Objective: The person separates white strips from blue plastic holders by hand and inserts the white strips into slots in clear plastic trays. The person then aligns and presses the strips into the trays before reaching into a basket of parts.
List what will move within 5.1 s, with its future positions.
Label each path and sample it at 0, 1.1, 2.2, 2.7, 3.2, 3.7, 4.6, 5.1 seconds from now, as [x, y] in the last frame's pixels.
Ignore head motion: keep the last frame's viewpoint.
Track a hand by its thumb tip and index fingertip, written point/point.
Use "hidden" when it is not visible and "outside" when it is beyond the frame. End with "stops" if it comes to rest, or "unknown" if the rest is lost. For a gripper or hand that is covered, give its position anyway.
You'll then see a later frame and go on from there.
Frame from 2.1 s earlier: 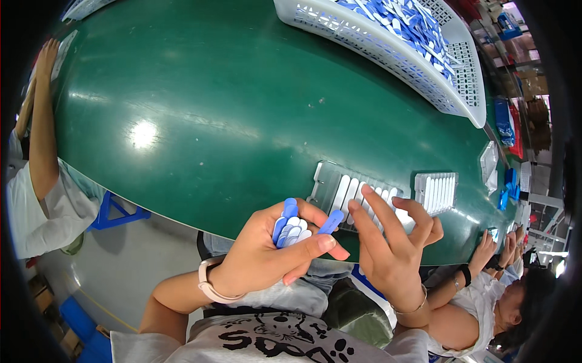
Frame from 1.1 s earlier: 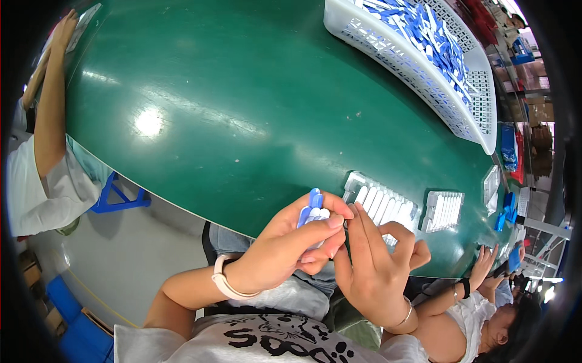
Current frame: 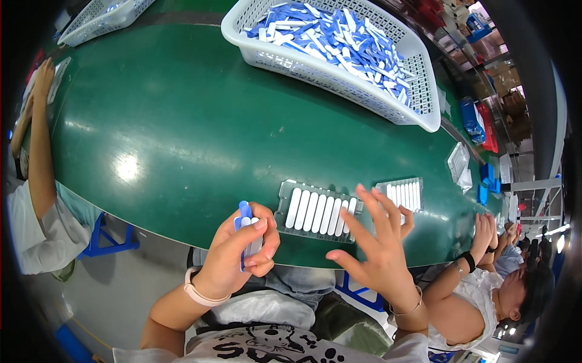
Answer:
bunch of blue and white strips: [247, 231] [246, 225] [161, 221] [181, 198] [301, 240] [318, 282] [305, 249] [310, 235]
clear slotted plastic tray: [318, 212] [318, 212] [318, 212] [390, 193] [404, 201] stops
clear slotted plastic tray: hidden [478, 165] [253, 182] [309, 173] [324, 199] stops
blue and white strip: hidden hidden hidden [186, 172] [338, 226] [373, 247] [355, 206] [359, 192]
left hand: [261, 218]/[267, 224] [254, 214]/[266, 202] [167, 206]/[180, 188] [187, 197]/[197, 181] [324, 241]/[324, 232] [336, 285]/[331, 281] [321, 252]/[320, 242] [334, 238]/[336, 238]
right hand: [328, 257]/[346, 221] [402, 218]/[402, 183] [261, 224]/[265, 151] [296, 212]/[317, 146] [329, 243]/[345, 199] [373, 259]/[371, 250] [359, 202]/[359, 185] [349, 238]/[346, 225]

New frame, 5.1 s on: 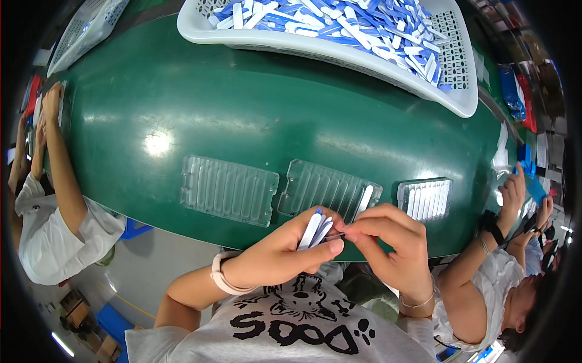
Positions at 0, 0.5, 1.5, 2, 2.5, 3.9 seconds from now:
bunch of blue and white strips: [315, 232] [315, 254] [319, 235] [314, 235] [304, 224] [311, 238]
blue and white strip: hidden hidden [347, 230] [341, 236] [362, 206] [357, 206]
left hand: [337, 239]/[343, 234] [331, 226]/[337, 252] [335, 243]/[330, 227] [322, 241]/[327, 226] [318, 231]/[317, 215] [327, 250]/[331, 234]
right hand: [355, 237]/[351, 227] [351, 228]/[348, 211] [358, 226]/[350, 211] [348, 234]/[349, 221] [353, 236]/[358, 217] [372, 238]/[382, 232]

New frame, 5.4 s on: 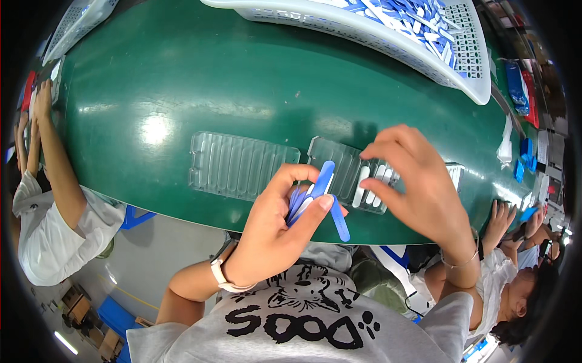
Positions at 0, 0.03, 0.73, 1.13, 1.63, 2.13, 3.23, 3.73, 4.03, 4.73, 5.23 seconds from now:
bunch of blue and white strips: [306, 199] [306, 198] [294, 202] [292, 210] [299, 214] [287, 215] [283, 227] [269, 223] [272, 221] [257, 222] [259, 215]
blue and white strip: [339, 219] [339, 218] [382, 172] [362, 184] [358, 185] [358, 185] [358, 185] hidden hidden hidden hidden
blue and white strip: hidden hidden hidden hidden hidden hidden [343, 234] [331, 180] [325, 184] [325, 184] [331, 189]
blue and white strip: hidden hidden hidden hidden hidden hidden [311, 223] [296, 215] [303, 211] [311, 178] [315, 172]
left hand: [325, 197]/[316, 178] [326, 196]/[316, 177] [315, 206]/[311, 187] [311, 216]/[308, 194] [317, 217]/[317, 200] [309, 221]/[313, 208] [305, 236]/[309, 230] [290, 224]/[291, 219] [299, 222]/[299, 218] [284, 222]/[284, 217] [271, 225]/[287, 203]
right hand: [371, 187]/[371, 167] [368, 194]/[366, 172] [382, 177]/[386, 171] [367, 188]/[378, 153] [359, 175]/[366, 139] [375, 177]/[373, 169] [358, 236]/[356, 233] [339, 182]/[357, 162] [324, 217]/[325, 190] [318, 219]/[311, 190] [348, 220]/[343, 219]

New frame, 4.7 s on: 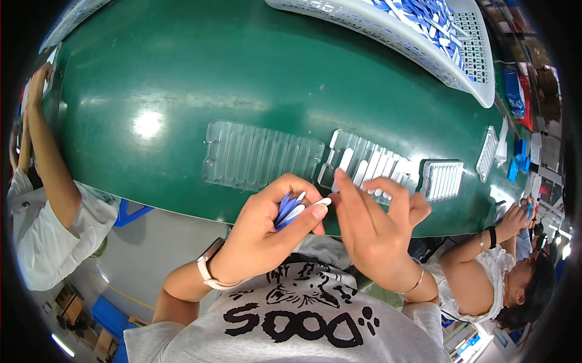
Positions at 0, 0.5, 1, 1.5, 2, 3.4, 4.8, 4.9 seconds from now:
bunch of blue and white strips: [292, 211] [293, 204] [298, 221] [300, 205] [304, 203] [160, 172] [329, 169] [283, 157]
clear slotted plastic tray: [366, 167] [366, 167] [366, 167] [366, 167] [366, 167] [379, 169] [467, 188] [467, 188]
clear slotted plastic tray: [486, 153] [486, 153] [486, 153] [486, 153] [486, 153] [486, 153] [497, 149] [458, 137]
blue and white strip: [343, 167] [346, 161] [346, 161] [346, 161] [346, 161] [348, 159] [444, 189] hidden
blue and white strip: [318, 205] [318, 198] [328, 212] [354, 229] [393, 171] hidden hidden hidden
left hand: [320, 210]/[318, 206] [309, 212]/[321, 192] [315, 221]/[326, 206] [323, 213]/[336, 182] [325, 205]/[337, 180] [171, 161]/[175, 151] [339, 162]/[339, 151] [291, 155]/[291, 132]
right hand: [347, 207]/[345, 178] [373, 208]/[371, 207] [371, 198]/[370, 183] [366, 254]/[362, 260] [388, 178]/[405, 166] [339, 186]/[373, 124] [487, 166]/[507, 132] [445, 185]/[470, 126]

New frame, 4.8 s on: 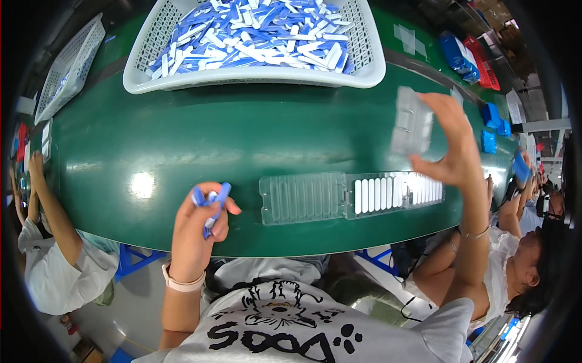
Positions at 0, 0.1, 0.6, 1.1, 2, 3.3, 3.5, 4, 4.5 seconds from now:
bunch of blue and white strips: [211, 205] [171, 202] [191, 214] [252, 229] [282, 225] [284, 221] [273, 228] [271, 220] [275, 230]
clear slotted plastic tray: [411, 125] [313, 138] [219, 187] stops
blue and white strip: hidden hidden [209, 200] [292, 221] [331, 193] stops
blue and white strip: hidden hidden hidden hidden [306, 222] [332, 193] [323, 187] [319, 199] [314, 196]
blue and white strip: hidden hidden hidden hidden hidden hidden hidden [282, 212] [325, 215]
left hand: [215, 199]/[221, 189] [173, 200]/[178, 183] [198, 210]/[202, 205] [273, 228]/[281, 221] [296, 226]/[302, 221] [295, 222]/[304, 195] [287, 230]/[297, 220] [281, 227]/[289, 211] [297, 236]/[306, 231]
right hand: [417, 151]/[421, 98] [327, 194]/[331, 119] [241, 213]/[237, 176] [301, 228]/[290, 211] [317, 235]/[319, 214] [338, 197]/[337, 188] [332, 189]/[330, 165] [328, 196]/[324, 172] [330, 196]/[327, 190]

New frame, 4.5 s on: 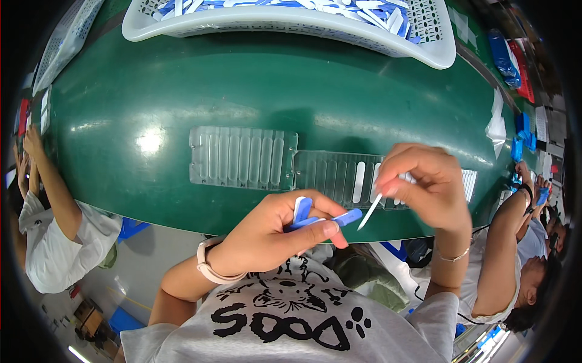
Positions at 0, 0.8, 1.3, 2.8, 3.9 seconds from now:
bunch of blue and white strips: [307, 217] [307, 205] [289, 204] [287, 267] [290, 214]
blue and white strip: [371, 210] [368, 176] hidden hidden hidden
blue and white strip: [345, 219] [356, 186] [354, 172] hidden hidden
left hand: [333, 228]/[342, 221] [323, 208]/[337, 196] [310, 206]/[322, 199] [315, 245]/[348, 257] [302, 217]/[311, 218]
right hand: [381, 188]/[378, 181] [372, 193]/[377, 182] [354, 205]/[362, 187] [347, 217]/[350, 205] [343, 201]/[345, 193]

